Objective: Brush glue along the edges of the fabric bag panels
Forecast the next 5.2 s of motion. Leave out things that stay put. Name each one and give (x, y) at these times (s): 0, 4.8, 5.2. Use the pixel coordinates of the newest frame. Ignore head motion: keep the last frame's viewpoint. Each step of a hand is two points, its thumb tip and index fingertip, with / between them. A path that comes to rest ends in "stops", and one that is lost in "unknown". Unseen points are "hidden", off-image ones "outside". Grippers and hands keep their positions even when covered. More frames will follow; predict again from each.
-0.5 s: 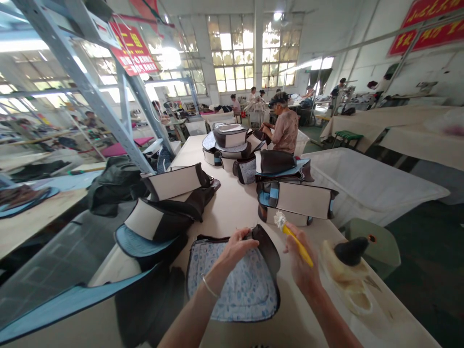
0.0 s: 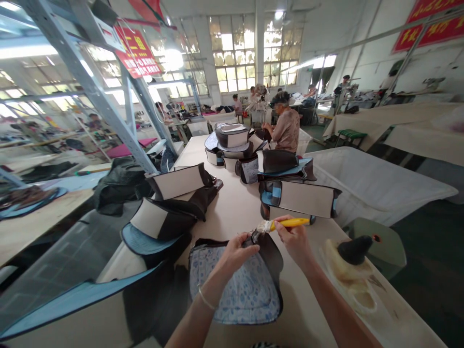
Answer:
yellow-handled glue brush: (283, 224) (271, 264) (250, 231)
blue floral-patterned bag panel: (235, 280) (233, 224) (233, 224)
blue and black bag panel with grey lining: (91, 311) (41, 317) (197, 258)
left hand: (261, 246)/(259, 241) (82, 277)/(78, 272) (196, 297)/(195, 287)
right hand: (275, 221)/(275, 224) (248, 277)/(256, 274) (235, 234)/(243, 236)

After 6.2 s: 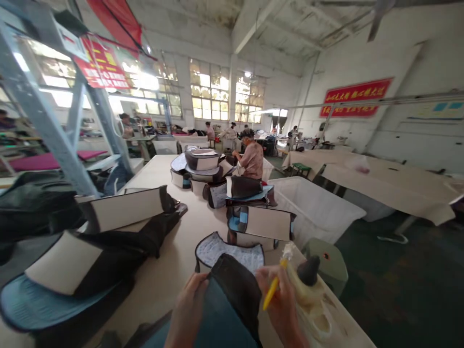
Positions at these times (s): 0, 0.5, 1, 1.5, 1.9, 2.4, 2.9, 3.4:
yellow-handled glue brush: (277, 278) (273, 272) (242, 277) (265, 261) (253, 257) (234, 249) (240, 255) (225, 269)
blue and black bag panel with grey lining: (221, 309) (206, 332) (206, 339) (199, 332) (193, 336) (195, 347) outside outside
left hand: (207, 279)/(210, 281) (223, 266)/(228, 268) (228, 271)/(231, 275) (223, 267)/(221, 272) (212, 275)/(211, 265) (213, 289)/(214, 281) (216, 295)/(217, 286) (212, 293)/(212, 284)
right hand: (259, 276)/(265, 281) (258, 271)/(257, 264) (237, 272)/(239, 271) (252, 256)/(253, 253) (241, 255)/(242, 252) (229, 245)/(231, 250) (229, 252)/(230, 255) (214, 269)/(212, 271)

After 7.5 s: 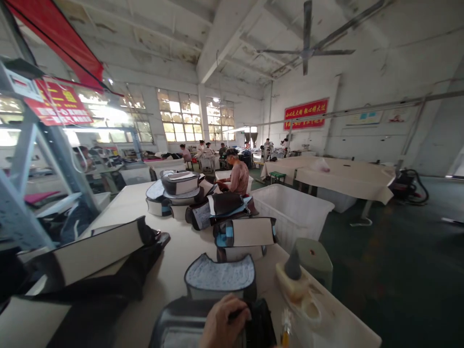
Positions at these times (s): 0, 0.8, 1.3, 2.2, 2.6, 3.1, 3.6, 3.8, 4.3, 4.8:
yellow-handled glue brush: hidden outside (305, 323) (319, 310) (329, 314) (324, 328) (256, 307) (247, 295) (244, 301) (251, 291)
blue and black bag panel with grey lining: (203, 327) outside outside outside outside outside outside outside outside outside
left hand: (245, 312)/(247, 317) (250, 342)/(257, 343) (244, 334)/(251, 336) outside (243, 345)/(248, 342) (223, 320)/(222, 318) (219, 332)/(220, 321) (214, 338)/(214, 328) (217, 343)/(217, 333) (195, 346)/(201, 328)

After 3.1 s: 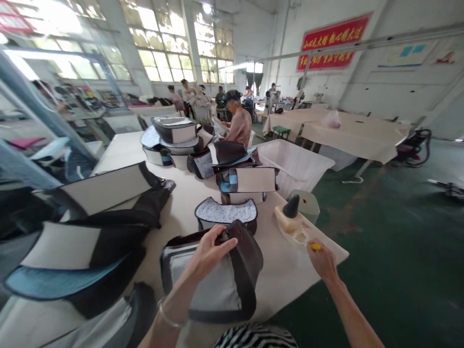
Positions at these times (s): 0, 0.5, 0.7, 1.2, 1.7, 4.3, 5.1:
yellow-handled glue brush: (312, 246) (267, 229) (258, 221) (256, 225) (263, 218) (210, 252) (270, 207)
blue and black bag panel with grey lining: (212, 273) (214, 279) (213, 282) (213, 284) (211, 282) (181, 287) (224, 201)
left hand: (236, 237)/(234, 237) (234, 244)/(233, 238) (229, 248)/(228, 243) (233, 251)/(231, 245) (214, 252)/(218, 242) (148, 264)/(159, 246) (229, 247)/(233, 246)
right hand: (308, 243)/(307, 243) (256, 229)/(256, 226) (247, 222)/(248, 222) (243, 226)/(244, 226) (251, 216)/(252, 218) (201, 266)/(204, 262) (259, 214)/(262, 215)

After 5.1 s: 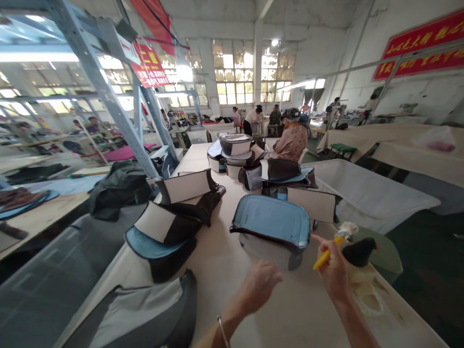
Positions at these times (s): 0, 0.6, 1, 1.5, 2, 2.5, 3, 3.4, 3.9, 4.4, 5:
yellow-handled glue brush: (332, 247) (289, 269) (261, 286) (260, 282) (261, 279) (258, 266) (235, 265) (249, 255) (237, 255) (236, 250) (238, 245)
blue and black bag panel with grey lining: (138, 314) (122, 339) (121, 341) (171, 300) (172, 308) (172, 326) (165, 327) (155, 325) (150, 335) (153, 338) (174, 326)
left hand: (277, 279)/(280, 279) (169, 290)/(164, 292) (180, 283)/(174, 287) (204, 267)/(202, 271) (220, 257)/(223, 257) (229, 260)/(233, 260) (229, 262)/(233, 265) (215, 255)/(219, 260) (217, 269)/(219, 263) (212, 282)/(218, 269) (156, 278)/(167, 267)
right hand: (316, 252)/(319, 254) (266, 286)/(272, 284) (251, 305)/(250, 314) (248, 286)/(247, 284) (256, 283)/(253, 259) (249, 264)/(248, 259) (232, 263)/(231, 263) (240, 252)/(242, 252) (230, 248)/(231, 249) (228, 247)/(231, 252) (227, 244)/(230, 243)

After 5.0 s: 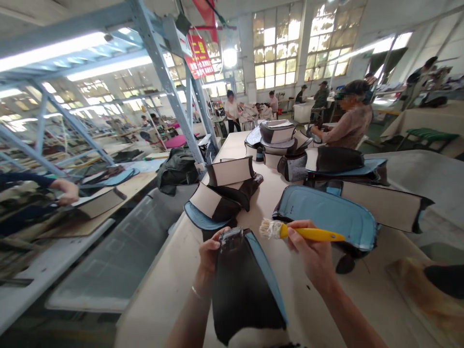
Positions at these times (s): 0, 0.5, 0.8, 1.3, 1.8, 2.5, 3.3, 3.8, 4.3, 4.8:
yellow-handled glue brush: (301, 233) (253, 240) (255, 242) (260, 262) (242, 280) (267, 279) (258, 247) (269, 240) (300, 239) (288, 243)
blue and black bag panel with grey lining: (245, 288) (230, 294) (225, 296) (217, 298) (194, 306) (212, 278) (213, 277) (209, 282) (220, 282) (234, 283)
left hand: (220, 244)/(227, 237) (203, 242)/(222, 245) unknown
right hand: (290, 229)/(289, 229) (246, 241)/(244, 241) (244, 243)/(242, 245) (256, 270)/(252, 267) (243, 293)/(237, 286) (260, 291)/(257, 283) (252, 243)/(256, 245) (263, 240)/(265, 240) (288, 234)/(289, 233) (275, 238)/(276, 240)

